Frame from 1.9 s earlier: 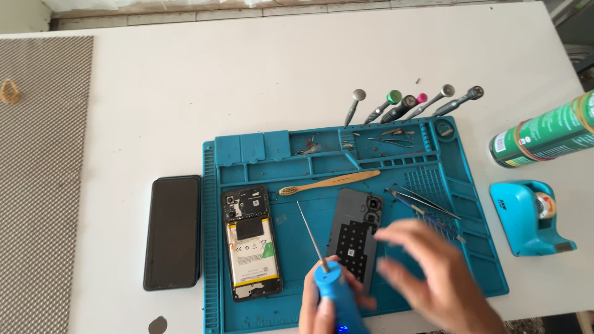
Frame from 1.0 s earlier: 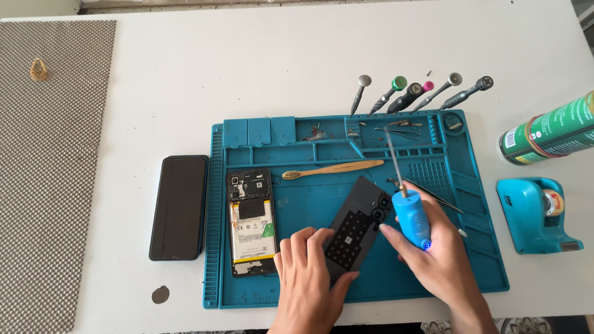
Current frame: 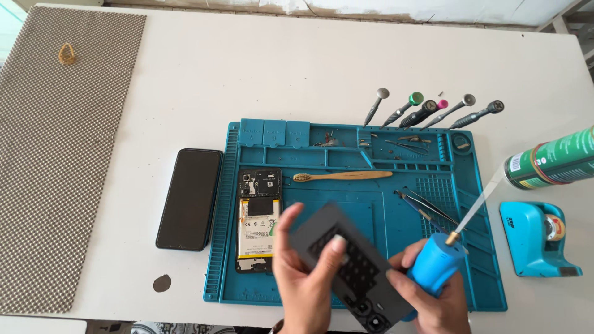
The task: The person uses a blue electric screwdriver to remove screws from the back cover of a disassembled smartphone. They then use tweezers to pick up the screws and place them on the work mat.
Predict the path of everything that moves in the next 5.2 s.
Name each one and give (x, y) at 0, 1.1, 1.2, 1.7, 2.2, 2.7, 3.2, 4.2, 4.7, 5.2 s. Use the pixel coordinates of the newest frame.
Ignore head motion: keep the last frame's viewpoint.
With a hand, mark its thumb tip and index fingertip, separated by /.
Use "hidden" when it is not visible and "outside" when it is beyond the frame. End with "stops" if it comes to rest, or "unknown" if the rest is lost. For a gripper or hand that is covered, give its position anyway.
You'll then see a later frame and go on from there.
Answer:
blue electric screwdriver: (436, 263) (468, 207) (462, 204) (417, 304) (413, 320) (401, 307) (405, 300) (384, 285) (404, 287) (408, 291)
dark gray phone back cover: (353, 267) (339, 250) (335, 253) (323, 254) (320, 248) (313, 246) (309, 246) (290, 248) (301, 250) (307, 252)
left hand: (340, 244)/(308, 210) (350, 251)/(339, 229) (348, 250)/(338, 232) (351, 254)/(331, 234) (348, 252)/(324, 234) (341, 244)/(323, 231) (334, 244)/(317, 232) (318, 242)/(298, 226) (329, 245)/(312, 232) (333, 248)/(330, 246)
right hand: (396, 277)/(408, 262) (425, 198)/(435, 195) (423, 202)/(436, 191) (428, 305)/(412, 286) (405, 330)/(397, 293) (408, 328)/(383, 283) (411, 271)/(382, 267) (383, 284)/(368, 259) (404, 298)/(392, 260) (405, 306)/(393, 258)

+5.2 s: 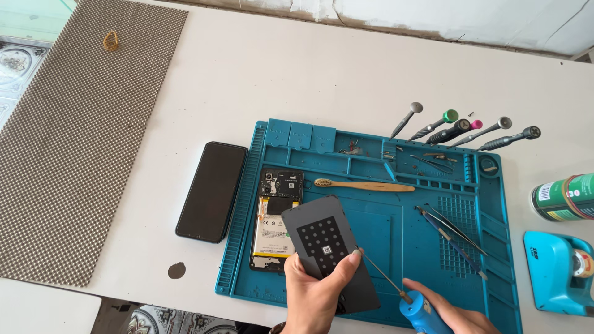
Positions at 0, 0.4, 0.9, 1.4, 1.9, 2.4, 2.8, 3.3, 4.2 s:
blue electric screwdriver: (422, 315) (421, 320) (427, 320) (428, 312) (450, 284) (450, 319) (451, 320) (449, 317) (453, 321)
dark gray phone back cover: (330, 257) (329, 257) (330, 256) (335, 262) (341, 261) (351, 288) (348, 293) (348, 294) (352, 291)
left hand: (356, 256)/(353, 254) (353, 254)/(354, 251) (356, 259)/(356, 253) (361, 260)/(361, 260) (366, 263)/(365, 258) (366, 261)/(368, 251) (366, 265)/(367, 270) (368, 266)/(366, 275) (367, 263)/(368, 263)
right hand: (418, 329)/(410, 278) (419, 328)/(410, 289) (422, 332)/(414, 280) (422, 328)/(416, 274) (444, 301)/(443, 255) outside/(430, 283) outside/(430, 287) outside/(430, 284) outside/(436, 285)

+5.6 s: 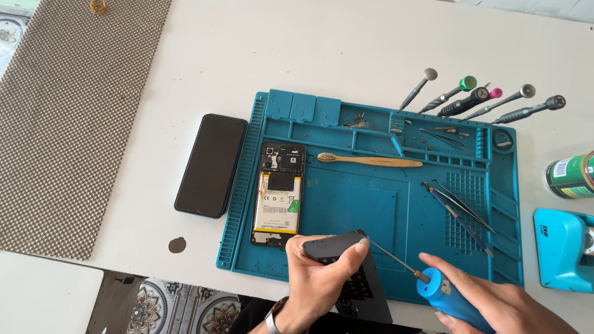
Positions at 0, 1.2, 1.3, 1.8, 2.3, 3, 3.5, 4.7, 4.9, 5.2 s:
blue electric screwdriver: (447, 296) (472, 249) (455, 249) (408, 285) (387, 298) (374, 302) (380, 303) (377, 304) (398, 297) (447, 273)
dark gray phone back cover: (351, 277) (390, 234) (365, 238) (307, 220) (294, 217) (289, 218) (284, 235) (293, 219) (300, 219) (353, 257)
left hand: (363, 243)/(360, 263) (362, 308)/(379, 223) (400, 281)/(390, 237) (361, 228)/(359, 198) (355, 220)/(351, 203) (352, 219)/(351, 210) (350, 222)/(348, 208) (349, 225)/(340, 209) (358, 231)/(350, 216) (411, 273)/(404, 253)
right hand: (445, 321)/(432, 258) (462, 234)/(492, 215) (431, 236)/(469, 216) (400, 300)/(402, 250) (380, 309)/(391, 261) (364, 308)/(382, 266) (370, 304)/(390, 266) (369, 311)/(386, 267) (387, 305)/(401, 263) (420, 277)/(444, 234)

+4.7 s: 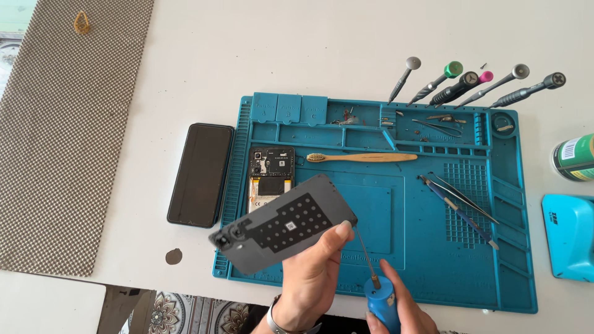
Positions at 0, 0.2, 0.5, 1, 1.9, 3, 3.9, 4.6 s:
blue electric screwdriver: (382, 302) (402, 294) (450, 271) (444, 239) (465, 324) (461, 326) (458, 316) (456, 312)
dark gray phone back cover: (283, 225) (292, 225) (348, 260) (361, 246) (360, 237) stops
left hand: (341, 228)/(332, 212) (352, 233)/(344, 217) (409, 275)/(402, 254) outside/(370, 333) (425, 282)/(411, 239) (421, 275)/(415, 234) (421, 273)/(413, 228) (422, 273)/(412, 227)
right hand: (374, 309)/(390, 263) (391, 303)/(405, 259) (422, 276)/(445, 229) (417, 243)/(425, 201) outside/(475, 285) outside/(473, 288) outside/(466, 277) (447, 329)/(466, 274)

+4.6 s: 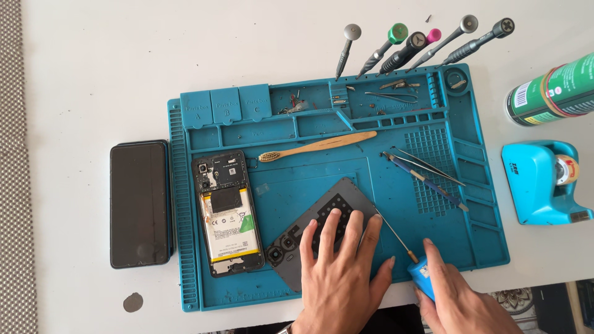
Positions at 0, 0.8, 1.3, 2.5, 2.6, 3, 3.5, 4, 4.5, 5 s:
blue electric screwdriver: (426, 278) (454, 249) (468, 246) (454, 265) (451, 265) (451, 266) (447, 264) (444, 262) (437, 259) (434, 256)
dark gray phone back cover: (323, 235) (326, 235) (329, 242) (319, 225) stops
left hand: (390, 261)/(373, 217) (352, 254)/(354, 210) (374, 270)/(389, 242) (372, 252)/(375, 218) (371, 251)/(374, 219) (371, 248)/(375, 215) (374, 247)/(377, 211) (375, 247)/(378, 210) stops
right hand: (420, 295)/(430, 240) (445, 272)/(452, 205) (461, 268)/(459, 215) (455, 289)/(443, 236) (453, 289)/(442, 237) (452, 288)/(441, 237) (450, 287)/(439, 234) (448, 289)/(437, 235) (438, 283)/(435, 230) (436, 281)/(430, 225)

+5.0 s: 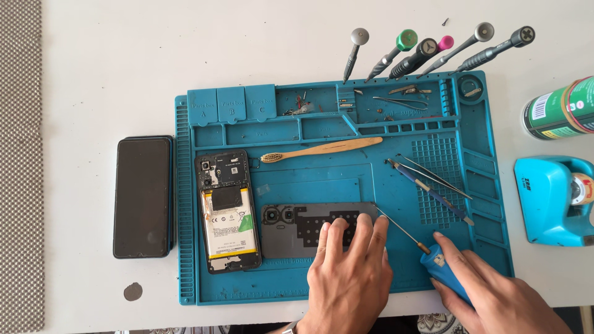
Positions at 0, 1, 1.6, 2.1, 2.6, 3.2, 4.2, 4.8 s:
blue electric screwdriver: (443, 269) (440, 264) (438, 261) (452, 245) (424, 234) (435, 286) (429, 285) (419, 274)
dark gray phone back cover: (320, 230) (320, 231) (321, 230) (320, 230) (316, 224) (302, 211) stops
left hand: (382, 256)/(382, 216) (376, 259)/(377, 220) (380, 264)/(378, 222) (389, 281)/(378, 234) (355, 289)/(340, 280) (332, 279)/(322, 268) (332, 262)/(331, 241) (332, 258)/(331, 227)
right hand: (443, 295)/(441, 237) (440, 292)/(433, 231) (438, 290)/(428, 228) (441, 268)/(441, 214) (413, 256)/(411, 209) (437, 306)/(422, 255) (435, 306)/(422, 257) (422, 298)/(414, 241)

